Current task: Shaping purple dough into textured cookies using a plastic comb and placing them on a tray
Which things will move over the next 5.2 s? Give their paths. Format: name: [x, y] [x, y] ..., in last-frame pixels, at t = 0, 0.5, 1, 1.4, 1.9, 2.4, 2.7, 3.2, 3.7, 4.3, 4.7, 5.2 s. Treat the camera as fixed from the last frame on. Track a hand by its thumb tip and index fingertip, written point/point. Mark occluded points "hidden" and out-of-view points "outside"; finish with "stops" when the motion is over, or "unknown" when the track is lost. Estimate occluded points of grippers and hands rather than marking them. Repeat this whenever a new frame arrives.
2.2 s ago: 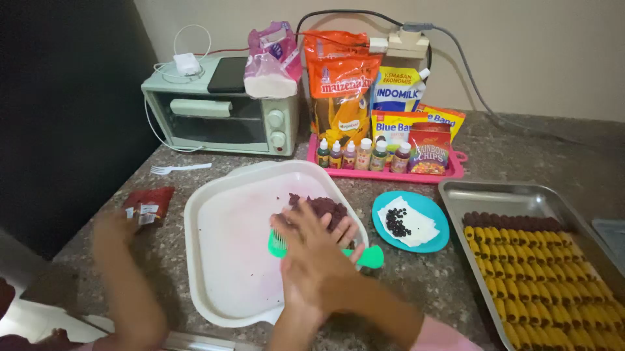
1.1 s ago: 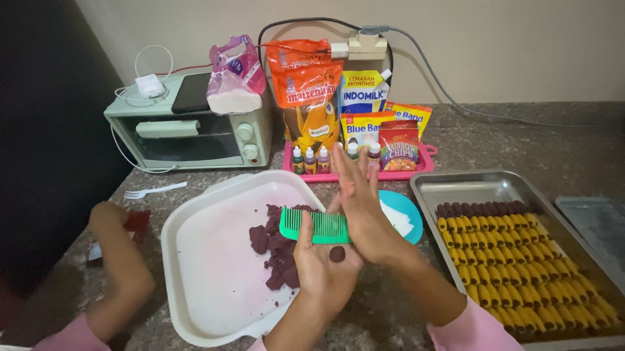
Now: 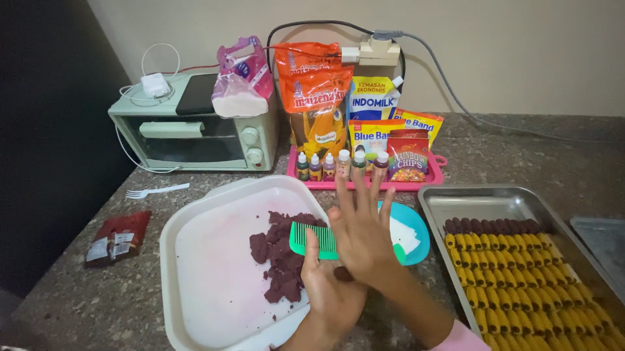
green plastic comb: [334, 244] [325, 246] [318, 248] [329, 250] [345, 260] [373, 272] [365, 262] [333, 248] [339, 253] [361, 270] [363, 267] [342, 254]
small purple dough piece: [343, 274] [333, 276] [320, 272] [332, 265] [346, 256] [361, 248] [360, 249] [327, 237] [335, 256] [354, 250] [360, 256] [342, 241]
left hand: [310, 228]/[355, 206] [298, 234]/[349, 218] [291, 230]/[320, 233] [292, 234]/[326, 211] [327, 245]/[368, 219] [355, 250]/[397, 235] [340, 237]/[369, 216] [303, 230]/[333, 207] [312, 234]/[359, 215] [349, 253]/[388, 233] [344, 243]/[373, 220] [321, 233]/[353, 214]
right hand: [333, 210]/[336, 173] [327, 209]/[335, 172] [318, 277]/[318, 270] [311, 263]/[310, 231] [346, 218]/[336, 194] [378, 197]/[367, 180] [383, 195]/[366, 181] [322, 243]/[323, 230] [332, 225]/[326, 215] [360, 204]/[353, 200] [376, 197]/[358, 200] [340, 250]/[338, 238]

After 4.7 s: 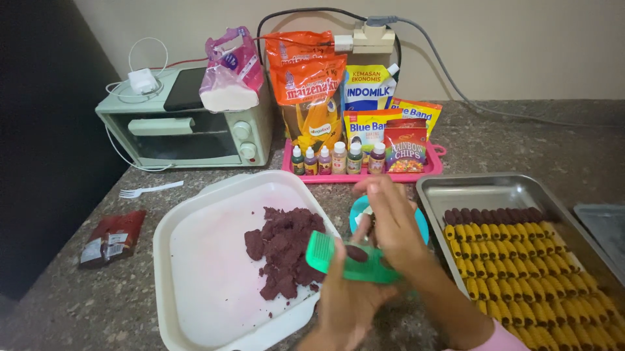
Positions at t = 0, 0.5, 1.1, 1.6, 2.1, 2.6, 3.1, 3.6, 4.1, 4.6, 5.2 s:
green plastic comb: [359, 264] [337, 251] [345, 251] [345, 256] [342, 254] [322, 251] [305, 270] [292, 274] [293, 275] [305, 275] [303, 278]
small purple dough piece: [356, 253] [337, 238] [329, 237] [328, 241] [326, 240] [304, 237] [289, 256] [284, 262] stops
left hand: [338, 240]/[369, 216] [315, 231]/[349, 210] [312, 226]/[342, 210] [313, 228]/[344, 216] [311, 226]/[345, 216] [289, 225]/[324, 210] [272, 245]/[307, 229] [270, 253]/[302, 235] stops
right hand: [371, 192]/[353, 196] [335, 247]/[332, 235] [411, 216]/[398, 221] [410, 226]/[403, 230] [398, 238]/[391, 241] [397, 240]/[396, 247] [322, 259]/[325, 259] [299, 273]/[301, 274] [298, 272]/[301, 273] [335, 243]/[333, 243] [392, 236]/[389, 244]

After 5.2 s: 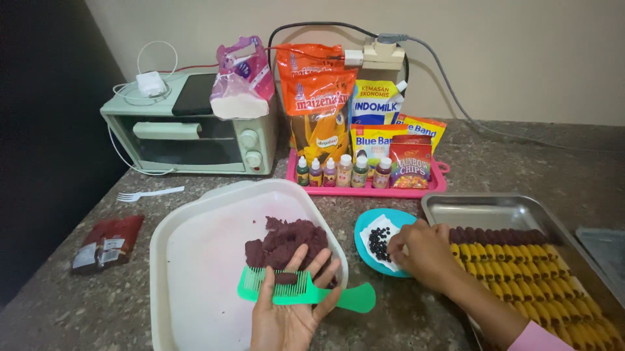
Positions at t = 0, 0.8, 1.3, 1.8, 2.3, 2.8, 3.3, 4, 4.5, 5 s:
green plastic comb: [306, 292] [305, 291] [300, 292] [296, 292] [294, 290] [291, 291] [285, 289] [305, 292] [307, 288] [307, 287]
small purple dough piece: [286, 278] [286, 279] [285, 279] [283, 282] [280, 281] [278, 287] [290, 277] [455, 225] [444, 230] [443, 232]
right hand: [395, 251]/[391, 258] [340, 254]/[343, 258] [293, 268]/[298, 276] [294, 276]/[299, 282] [286, 292]/[291, 284] [282, 275]/[274, 268] [290, 286]/[285, 276] [446, 222]/[451, 218] [446, 220]/[441, 226] [444, 222]/[440, 232]

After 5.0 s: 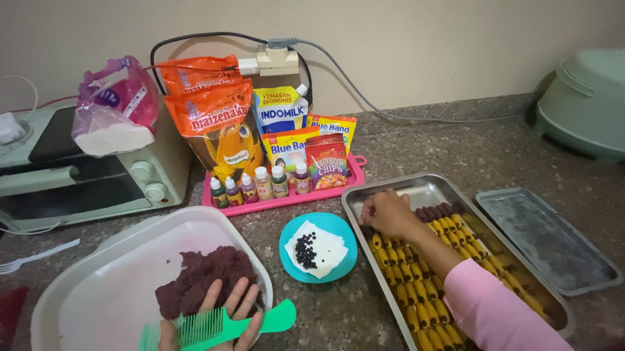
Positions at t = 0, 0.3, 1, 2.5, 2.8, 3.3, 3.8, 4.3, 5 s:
green plastic comb: [220, 327] [218, 328] [221, 333] [213, 331] [141, 345] [147, 342] [147, 344] [144, 346] outside
left hand: [165, 312]/[220, 281] [165, 314]/[219, 280] [166, 322]/[218, 286] [151, 325]/[204, 287] outside/[113, 309] outside/[120, 308] outside/[120, 309] outside/[117, 312] outside/[113, 317]
right hand: [365, 215]/[363, 226] [366, 196]/[365, 197] [265, 253]/[261, 256] [235, 272]/[228, 269] [235, 269]/[227, 264] [230, 287]/[222, 285] [217, 306]/[228, 283] [233, 284]/[230, 280] [222, 307]/[216, 282]

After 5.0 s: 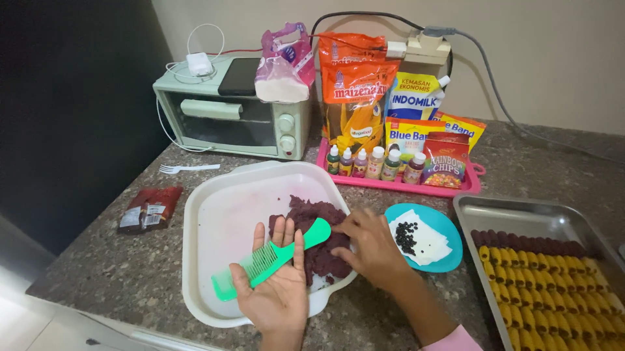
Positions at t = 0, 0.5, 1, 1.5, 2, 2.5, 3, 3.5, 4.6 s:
green plastic comb: [273, 258] [274, 258] [275, 258] [273, 258] [272, 259] [272, 259] [272, 258] [271, 258] [290, 257]
small purple dough piece: hidden hidden hidden hidden hidden hidden hidden [345, 224] [291, 293]
left hand: [232, 263]/[261, 226] [232, 261]/[261, 226] [232, 263]/[262, 227] [231, 262]/[260, 226] [230, 263]/[261, 226] [230, 263]/[260, 226] [230, 262]/[260, 227] [229, 263]/[260, 226] [255, 249]/[286, 221]
right hand: [331, 253]/[331, 231] [337, 248]/[330, 231] [342, 243]/[338, 235] [340, 231]/[338, 225] [340, 238]/[338, 232] [341, 230]/[331, 226] [337, 240]/[327, 229] [340, 228]/[336, 224] [290, 299]/[276, 287]

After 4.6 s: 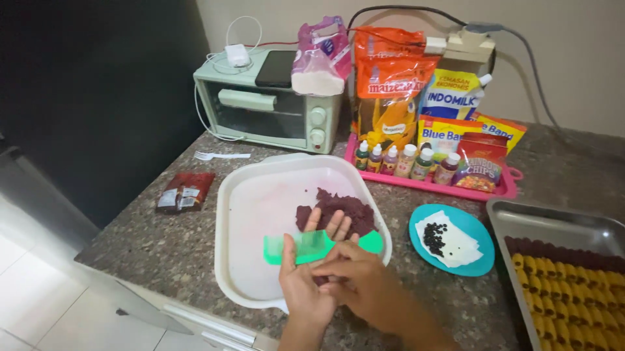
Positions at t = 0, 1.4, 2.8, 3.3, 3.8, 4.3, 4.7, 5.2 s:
left hand: [287, 236]/[317, 211] [291, 235]/[324, 214] [292, 233]/[323, 214] [294, 233]/[326, 214] [288, 255]/[316, 210] [292, 237]/[337, 216] [291, 233]/[339, 211] [291, 233]/[318, 207]
right hand: [322, 285]/[308, 273] [317, 282]/[307, 274] [329, 267]/[311, 264] [329, 272]/[312, 264] [274, 261]/[259, 221] [305, 239]/[298, 197] [303, 232]/[314, 194] [302, 239]/[309, 194]

